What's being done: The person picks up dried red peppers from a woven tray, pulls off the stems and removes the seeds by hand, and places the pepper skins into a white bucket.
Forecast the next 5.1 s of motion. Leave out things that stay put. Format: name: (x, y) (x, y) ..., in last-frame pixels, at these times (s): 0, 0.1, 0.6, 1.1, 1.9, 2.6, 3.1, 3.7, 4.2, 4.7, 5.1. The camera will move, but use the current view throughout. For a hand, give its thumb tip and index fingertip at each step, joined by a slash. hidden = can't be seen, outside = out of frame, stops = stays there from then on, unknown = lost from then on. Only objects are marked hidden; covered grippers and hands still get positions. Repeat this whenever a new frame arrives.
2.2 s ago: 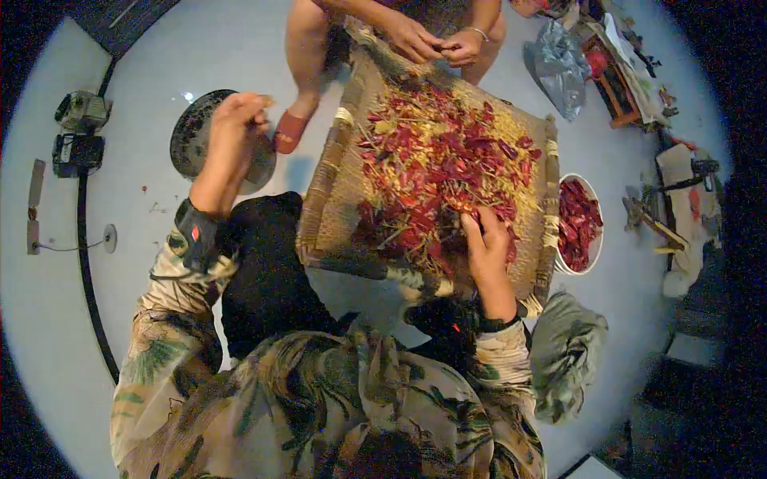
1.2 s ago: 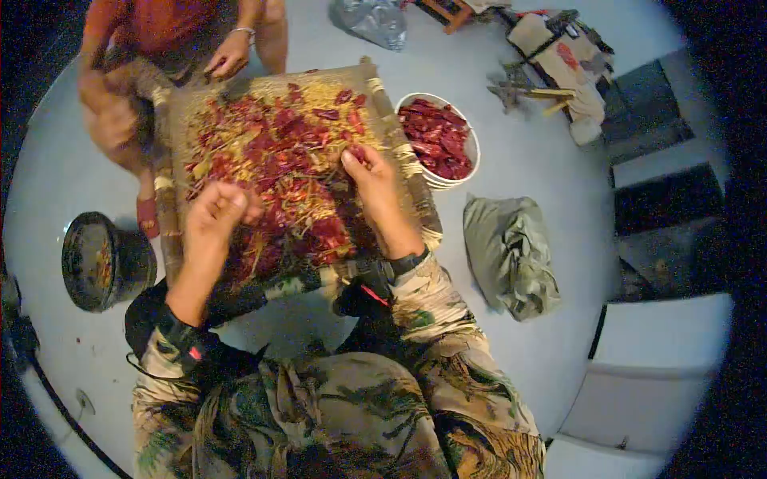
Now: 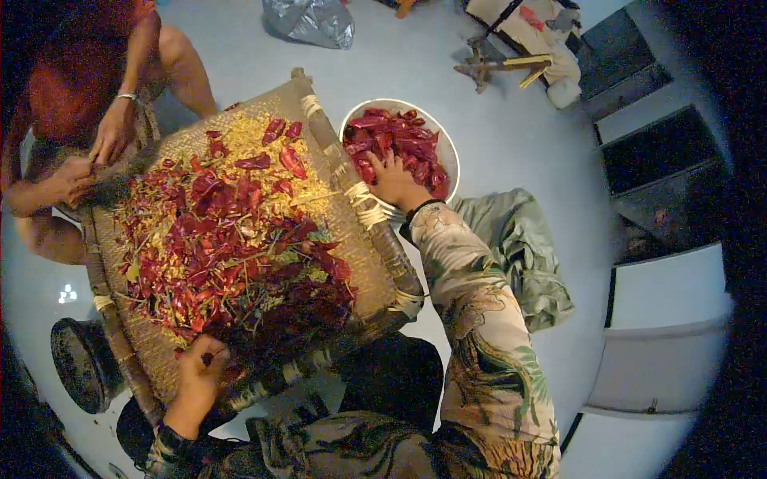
dried red pepper: hidden hidden hidden hidden hidden (332, 281) (217, 288) (183, 346) (186, 362) (184, 365) (184, 376)
left hand: (224, 353)/(222, 354) (222, 347)/(220, 349) (215, 358)/(210, 357) (219, 353)/(215, 352) (218, 366)/(214, 360) (213, 394)/(208, 388) (210, 396)/(183, 362) (163, 362)/(156, 359) (172, 369)/(170, 364) (168, 363)/(168, 365) (157, 367)/(161, 371)
right hand: (362, 189)/(373, 151) (360, 187)/(365, 164) (364, 180)/(367, 156) (372, 173)/(378, 148) (387, 201)/(381, 184) (332, 281)/(343, 259) (211, 308)/(225, 306) (202, 357)/(216, 353) (197, 369)/(186, 343) (196, 371)/(190, 358) (199, 377)/(189, 365)

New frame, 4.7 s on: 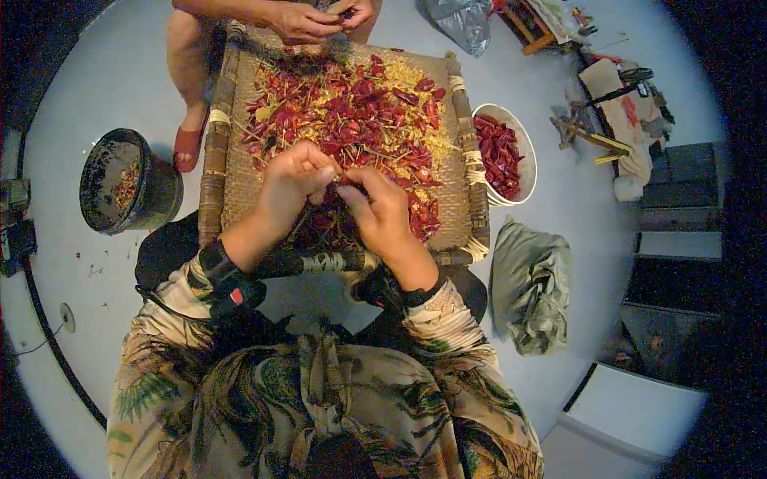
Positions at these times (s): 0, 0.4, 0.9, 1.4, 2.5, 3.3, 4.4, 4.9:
dried red pepper: (343, 178) (338, 186) (354, 174) (342, 187) (352, 179) (358, 175) (346, 183) (362, 172)
left hand: (331, 168)/(327, 171) (321, 164)/(318, 171) (341, 179)/(335, 180) (333, 191)/(328, 187) (334, 174)/(333, 180) (335, 176)/(336, 168) (336, 178)/(332, 184) (334, 166)/(332, 171)
right hand: (345, 190)/(349, 177) (348, 195)/(347, 181) (359, 182)/(364, 168) (356, 196)/(349, 181) (349, 188)/(357, 176) (360, 184)/(366, 170) (353, 188)/(356, 179) (362, 178)/(370, 169)

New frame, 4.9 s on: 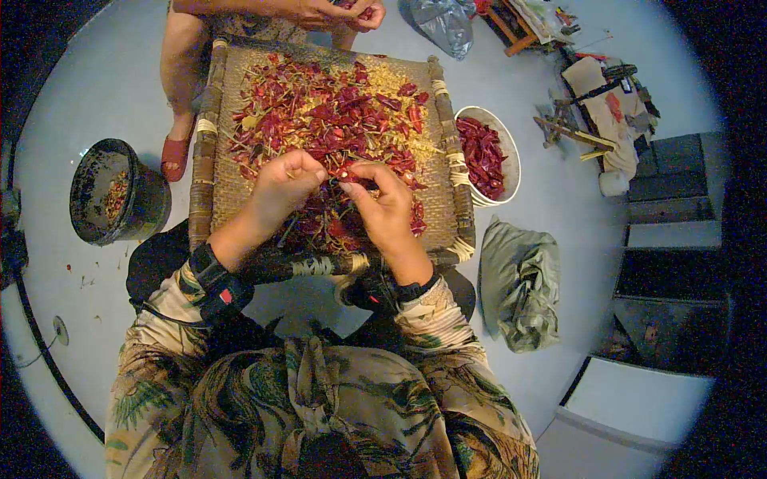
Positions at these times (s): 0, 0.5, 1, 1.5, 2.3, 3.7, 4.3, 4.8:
dried red pepper: hidden hidden (411, 177) (374, 168) (341, 182) hidden hidden hidden
dried red pepper: hidden hidden hidden hidden hidden (409, 163) (401, 158) (355, 167)
left hand: (320, 173)/(318, 177) (303, 164)/(304, 170) (309, 166)/(309, 174) (324, 175)/(326, 169) (332, 180)/(327, 180) (301, 157)/(309, 155) (304, 164)/(307, 164) (325, 172)/(321, 165)
right hand: (348, 184)/(355, 175) (504, 151)/(494, 147) (409, 173)/(420, 169) (373, 175)/(375, 171) (339, 191)/(337, 182) (513, 158)/(497, 147) (395, 162)/(407, 154) (350, 183)/(355, 158)

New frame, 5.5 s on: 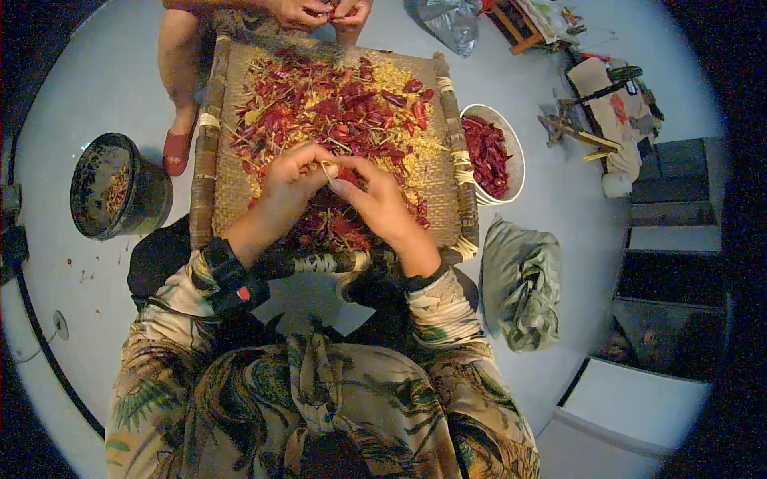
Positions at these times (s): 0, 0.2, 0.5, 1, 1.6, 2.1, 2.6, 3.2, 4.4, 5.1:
dried red pepper: (345, 175) (343, 174) (340, 176) (343, 169) (330, 181) (332, 181) (339, 179) hidden hidden hidden
left hand: (333, 169)/(332, 169) (331, 170)/(329, 168) (280, 116)/(281, 123) (333, 175)/(331, 171) (327, 191)/(321, 188) (326, 178)/(326, 183) (334, 178)/(332, 182) (324, 169)/(320, 172) (326, 175)/(320, 176) (324, 175)/(320, 177)
right hand: (334, 185)/(337, 162) (335, 184)/(333, 173) (340, 184)/(339, 180) (344, 179)/(347, 175) (347, 196)/(345, 191) (343, 191)/(345, 184) (346, 187)/(353, 183) (489, 147)/(479, 142) (397, 146)/(391, 147) (358, 197)/(364, 187)

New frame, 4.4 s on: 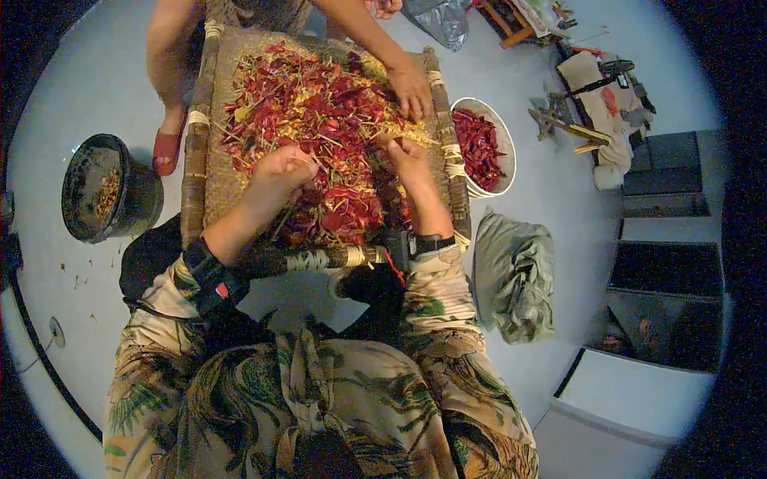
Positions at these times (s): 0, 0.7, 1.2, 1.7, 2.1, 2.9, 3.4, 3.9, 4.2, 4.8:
dried red pepper: hidden (341, 190) (347, 159) (340, 154) (327, 164) (328, 174) (325, 176) (339, 186) (449, 132) hidden
bunch of pepper stems: hidden hidden (302, 167) (304, 165) (305, 170) (300, 162) (311, 169) (310, 169) (282, 142) (295, 158)
left hand: (316, 170)/(311, 171) (314, 171)/(310, 172) (321, 174)/(314, 174) (325, 172)/(318, 172) (318, 175)/(311, 175) (320, 166)/(317, 168) (312, 160)/(311, 170) (304, 161)/(303, 168) (274, 138)/(283, 141) (290, 152)/(298, 149)
right hand: (388, 141)/(382, 141) (349, 192)/(355, 182) (352, 156)/(350, 165) (347, 157)/(342, 163) (331, 174)/(327, 152) (329, 174)/(323, 182) (330, 178)/(325, 185) (347, 186)/(344, 196) (462, 127)/(451, 127) (410, 147)/(412, 141)

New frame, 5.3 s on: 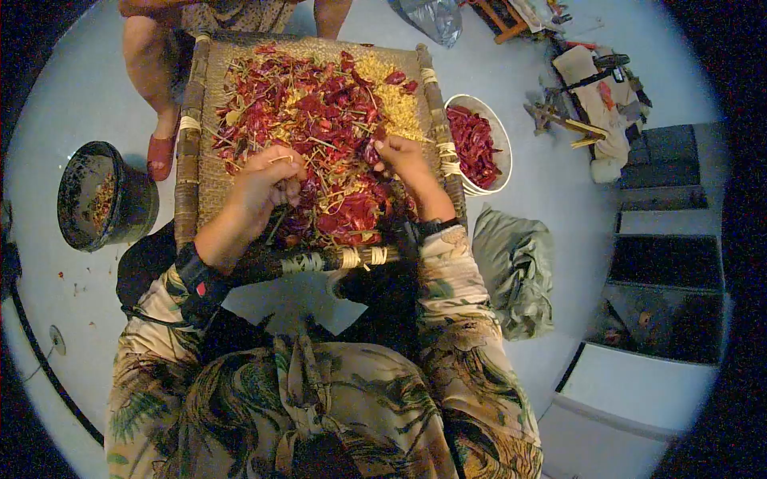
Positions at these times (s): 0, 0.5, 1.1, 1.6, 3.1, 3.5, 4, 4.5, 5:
dried red pepper: (373, 150) (347, 149) (318, 161) (321, 173) (315, 180) (330, 179) (329, 176) (328, 179) (339, 174)
bunch of pepper stems: (284, 162) (297, 163) (292, 164) (290, 167) (291, 168) (234, 134) hidden hidden hidden
left hand: (296, 165)/(299, 167) (325, 176)/(317, 164) (311, 166)/(305, 168) (310, 174)/(304, 174) (301, 165)/(296, 175) (224, 134)/(236, 124) (71, 189)/(67, 186) (200, 181)/(204, 159) (332, 177)/(323, 189)
right hand: (376, 145)/(375, 153) (359, 145)/(354, 144) (320, 181)/(325, 140) (316, 194)/(311, 164) (318, 192)/(318, 180) (330, 181)/(326, 172) (327, 179)/(323, 169) (329, 178)/(323, 171) (346, 172)/(343, 169)

